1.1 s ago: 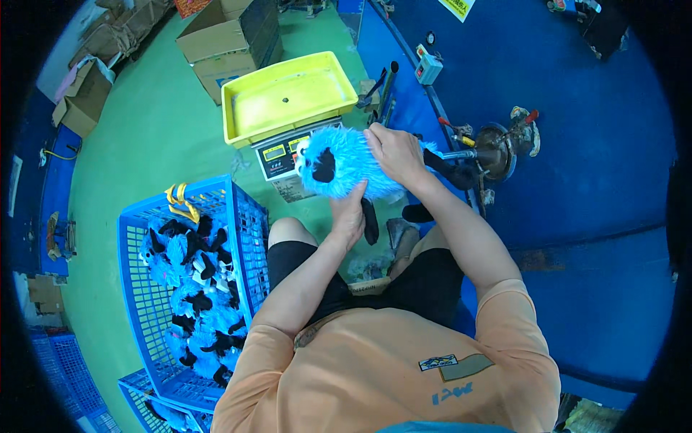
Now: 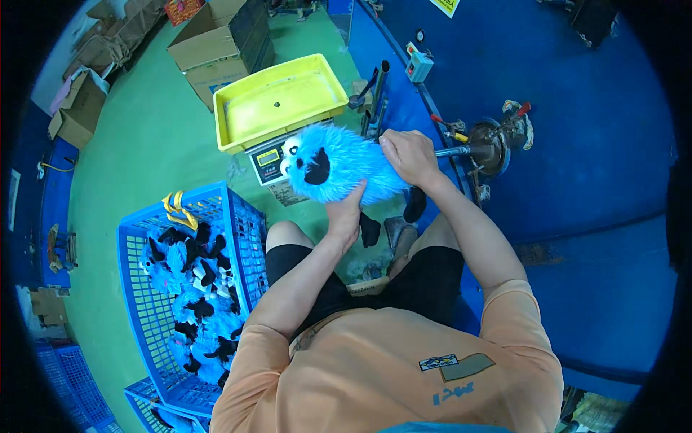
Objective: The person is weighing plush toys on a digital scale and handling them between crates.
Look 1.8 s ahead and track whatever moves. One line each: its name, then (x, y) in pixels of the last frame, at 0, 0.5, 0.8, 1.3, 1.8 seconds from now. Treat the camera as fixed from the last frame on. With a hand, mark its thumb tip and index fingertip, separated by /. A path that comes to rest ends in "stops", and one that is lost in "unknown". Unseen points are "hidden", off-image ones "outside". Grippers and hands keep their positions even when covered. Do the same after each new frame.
blue furry plush toy: (342, 165) (341, 162) (336, 163) (321, 164) (225, 79)
left hand: (361, 182)/(354, 175) (364, 178)/(356, 172) (354, 177)/(344, 168) (331, 177)/(324, 170) (226, 102)/(237, 106)
right hand: (384, 141)/(391, 146) (384, 139)/(391, 144) (378, 140)/(384, 143) (368, 137)/(370, 139) (387, 137)/(396, 142)

